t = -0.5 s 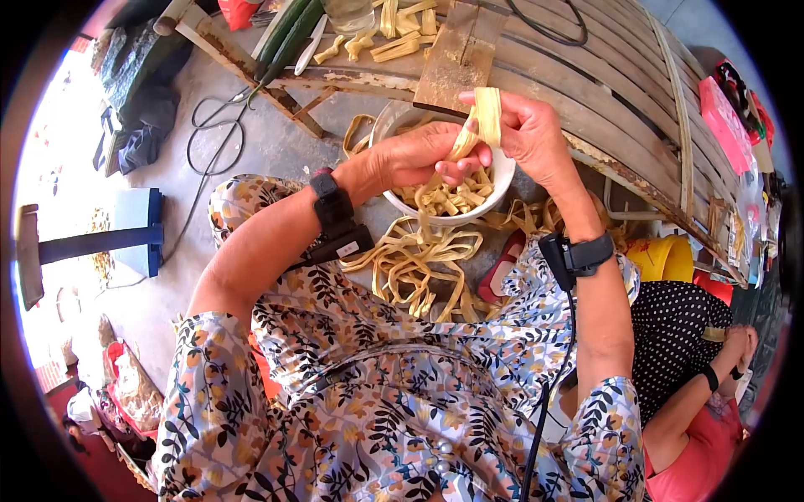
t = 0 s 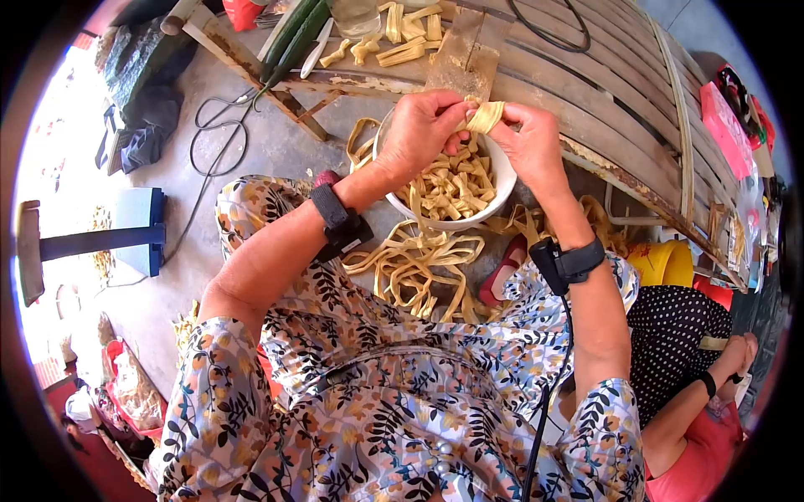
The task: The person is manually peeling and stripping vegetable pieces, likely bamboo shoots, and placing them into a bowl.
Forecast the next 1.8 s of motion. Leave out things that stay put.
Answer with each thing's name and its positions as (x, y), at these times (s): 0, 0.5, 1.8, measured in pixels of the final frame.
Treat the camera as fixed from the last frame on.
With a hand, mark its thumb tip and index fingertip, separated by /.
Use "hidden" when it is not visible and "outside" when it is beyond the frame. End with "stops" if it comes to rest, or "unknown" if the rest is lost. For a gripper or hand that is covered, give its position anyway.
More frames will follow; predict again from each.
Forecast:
pale yellow folded strip: (484, 118) (478, 119) (499, 107)
left hand: (470, 108)/(473, 119) (477, 112)/(469, 117) (462, 119)/(465, 137)
right hand: (480, 122)/(482, 113) (485, 123)/(481, 117) (501, 103)/(492, 112)

